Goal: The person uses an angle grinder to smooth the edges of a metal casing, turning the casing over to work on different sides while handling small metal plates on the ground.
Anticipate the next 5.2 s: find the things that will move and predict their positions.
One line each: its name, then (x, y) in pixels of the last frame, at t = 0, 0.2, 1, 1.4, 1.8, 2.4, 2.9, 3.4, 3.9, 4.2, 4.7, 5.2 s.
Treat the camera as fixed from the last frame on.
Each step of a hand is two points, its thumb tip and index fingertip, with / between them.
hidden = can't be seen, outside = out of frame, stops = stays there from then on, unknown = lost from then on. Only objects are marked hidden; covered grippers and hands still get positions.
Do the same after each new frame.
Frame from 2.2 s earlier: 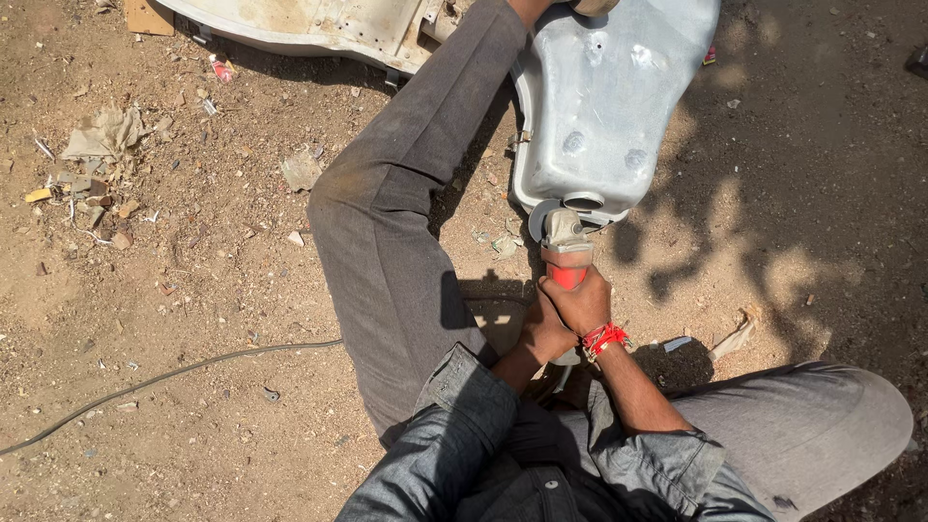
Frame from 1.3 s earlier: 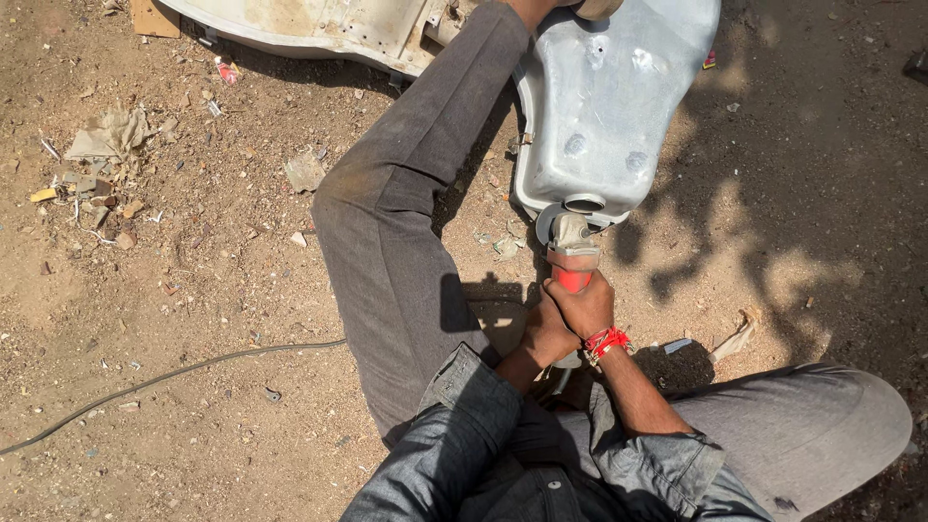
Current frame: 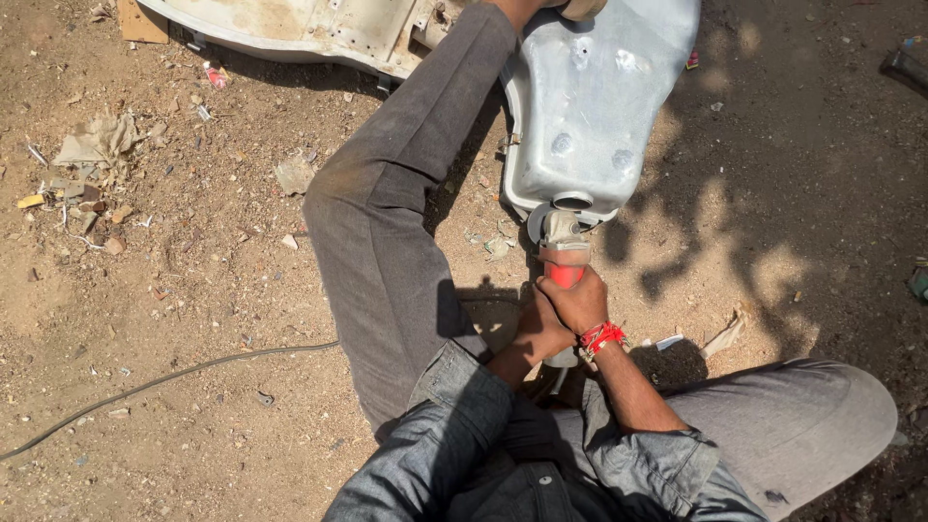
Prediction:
left hand: (588, 339)/(553, 286) (592, 350)/(554, 296) (587, 339)/(561, 290) (590, 339)/(562, 288) (590, 337)/(562, 286) (594, 335)/(572, 293) (591, 332)/(574, 296) (590, 336)/(572, 293) (590, 337)/(574, 299) (589, 336)/(568, 292) (592, 334)/(577, 300) (590, 336)/(578, 296)

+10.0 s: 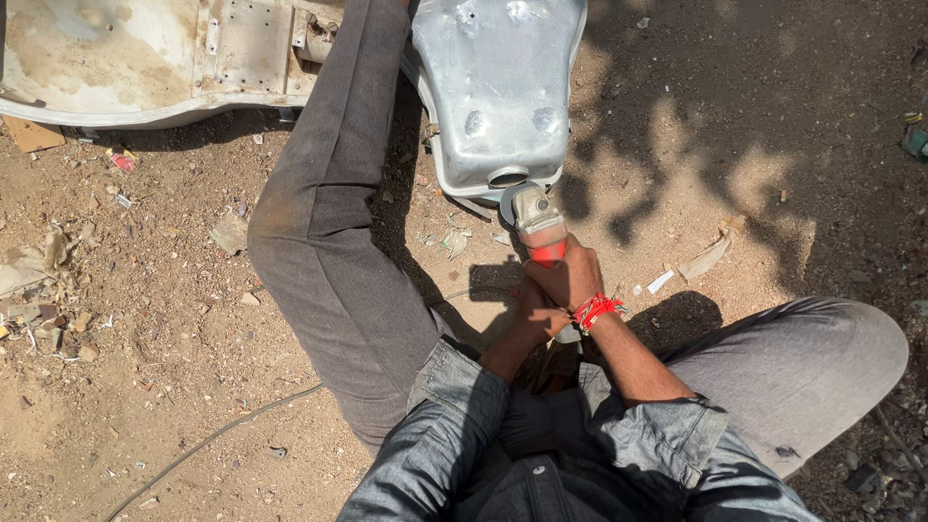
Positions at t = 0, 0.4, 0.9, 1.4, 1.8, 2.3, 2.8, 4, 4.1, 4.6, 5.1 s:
left hand: (584, 304)/(565, 266) (585, 300)/(563, 260) (558, 271)/(564, 258) (580, 303)/(561, 265) (579, 304)/(556, 263) (579, 307)/(556, 263) (578, 305)/(554, 263) (573, 303)/(550, 265) stops

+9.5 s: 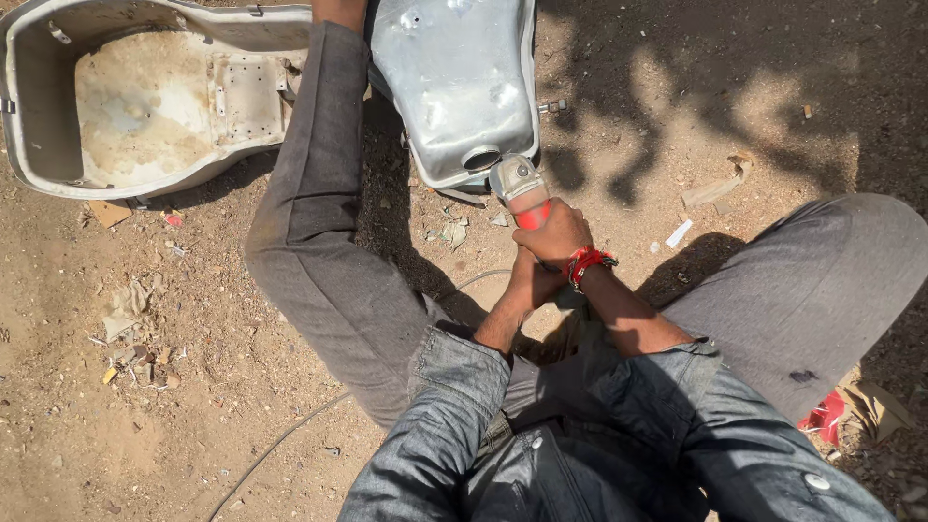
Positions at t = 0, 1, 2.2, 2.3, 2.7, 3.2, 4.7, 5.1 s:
red and grey angle grinder: (534, 219) (533, 221) (826, 142) (821, 125) (888, 105) (809, 139) (764, 132) (747, 137)
silver metal lamp casing: (451, 48) (451, 48) (451, 48) (451, 48) (451, 48) (451, 48) outside (392, 15)
left hand: (578, 270)/(559, 234) (573, 273)/(559, 242) (689, 293)/(730, 200) (703, 305)/(759, 195) outside (368, 162)/(367, 168) (286, 155)/(305, 157) (291, 215)/(319, 221)
right hand: (518, 235)/(543, 218) (511, 232)/(535, 206) (821, 104)/(800, 80) (843, 111)/(808, 87) (919, 92)/(867, 83) (841, 110)/(813, 113) (777, 111)/(750, 104) (758, 126)/(739, 113)

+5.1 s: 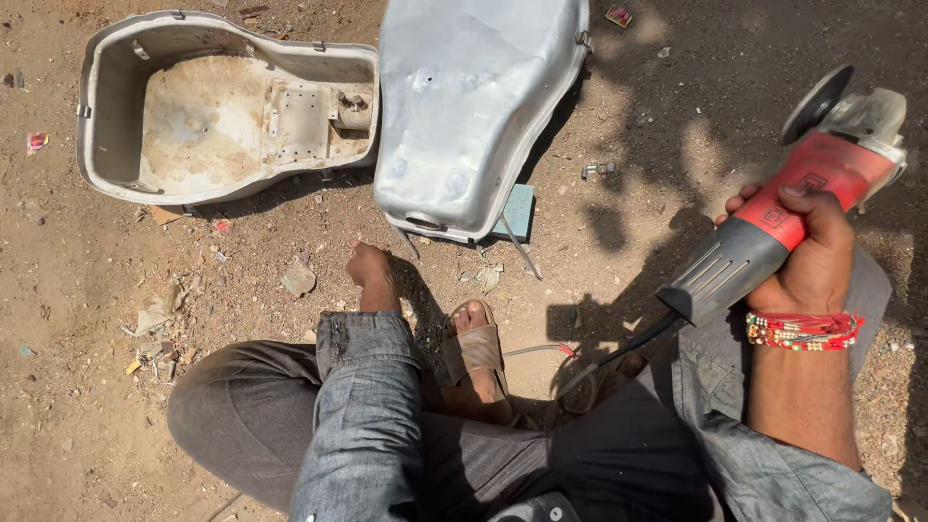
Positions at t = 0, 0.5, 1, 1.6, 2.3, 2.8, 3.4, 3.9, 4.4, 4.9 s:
red and grey angle grinder: (783, 212) (761, 209) (761, 188) (764, 206) (766, 193) (762, 193) (765, 194) (763, 198) (749, 201) (745, 194)
silver metal lamp casing: (471, 93) (481, 72) (472, 63) (482, 57) (477, 75) (476, 72) (469, 71) (461, 70) (460, 71) (451, 81)
left hand: (355, 244)/(378, 254) (400, 227)/(412, 226) (368, 221)/(401, 220) (374, 217)/(393, 229) (526, 240)/(516, 244) (491, 238)/(493, 251) (503, 218)/(498, 218) (465, 216)/(469, 226) (538, 193)/(546, 191) (485, 136)/(493, 148)
right hand: (792, 201)/(776, 190) (782, 177)/(757, 177) (772, 167)/(746, 172) (781, 174)/(760, 176) (777, 182)/(756, 174) (775, 171)/(751, 165) (774, 174)/(758, 163) (771, 178)/(763, 160) (756, 175)/(737, 161) (754, 168)/(740, 159)

